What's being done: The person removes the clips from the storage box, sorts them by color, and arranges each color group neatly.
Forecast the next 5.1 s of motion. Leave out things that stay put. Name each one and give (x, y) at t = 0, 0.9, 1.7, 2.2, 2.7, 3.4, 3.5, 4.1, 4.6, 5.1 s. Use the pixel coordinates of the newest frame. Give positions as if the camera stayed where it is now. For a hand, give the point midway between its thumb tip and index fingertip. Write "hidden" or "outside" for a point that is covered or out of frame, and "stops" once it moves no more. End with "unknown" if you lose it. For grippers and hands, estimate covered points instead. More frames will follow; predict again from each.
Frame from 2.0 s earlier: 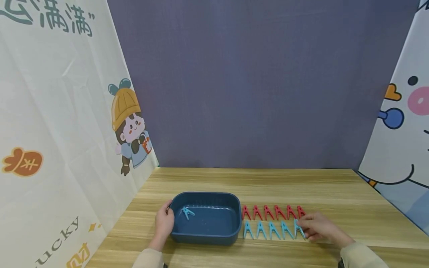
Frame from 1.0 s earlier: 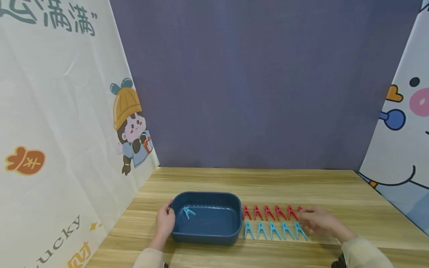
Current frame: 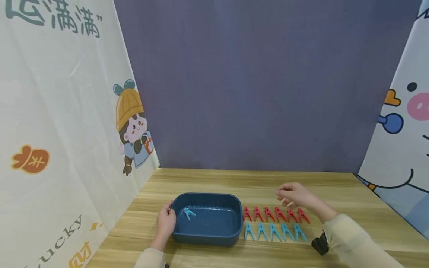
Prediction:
light blue clothespin: (189, 214) (189, 214) (189, 214) (189, 214) (189, 214) (189, 214) (189, 214) (189, 214) (189, 214) (180, 220)
right hand: (278, 193) (252, 185) (231, 185) (220, 183) (209, 185) (195, 192) (193, 193) (191, 201) (188, 205) (179, 219)

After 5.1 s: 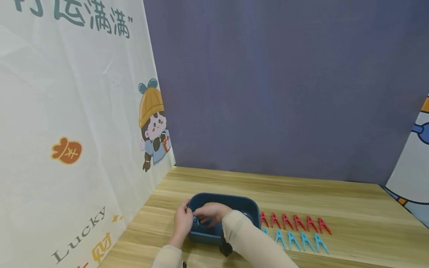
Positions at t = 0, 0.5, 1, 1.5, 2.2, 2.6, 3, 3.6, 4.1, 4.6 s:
light blue clothespin: (196, 220) (197, 219) (197, 218) (197, 217) (209, 203) (222, 203) (235, 199) (253, 196) (269, 195) (284, 197)
right hand: (195, 218) (193, 224) (191, 220) (198, 213) (211, 198) (221, 197) (235, 194) (254, 193) (269, 192) (286, 193)

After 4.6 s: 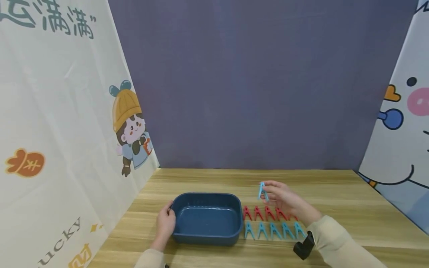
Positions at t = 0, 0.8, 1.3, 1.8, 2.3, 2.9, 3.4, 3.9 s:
light blue clothespin: (263, 191) (283, 195) (294, 202) (302, 211) (308, 218) (312, 229) stops
right hand: (264, 187) (287, 191) (298, 198) (306, 209) (313, 217) (315, 228) stops

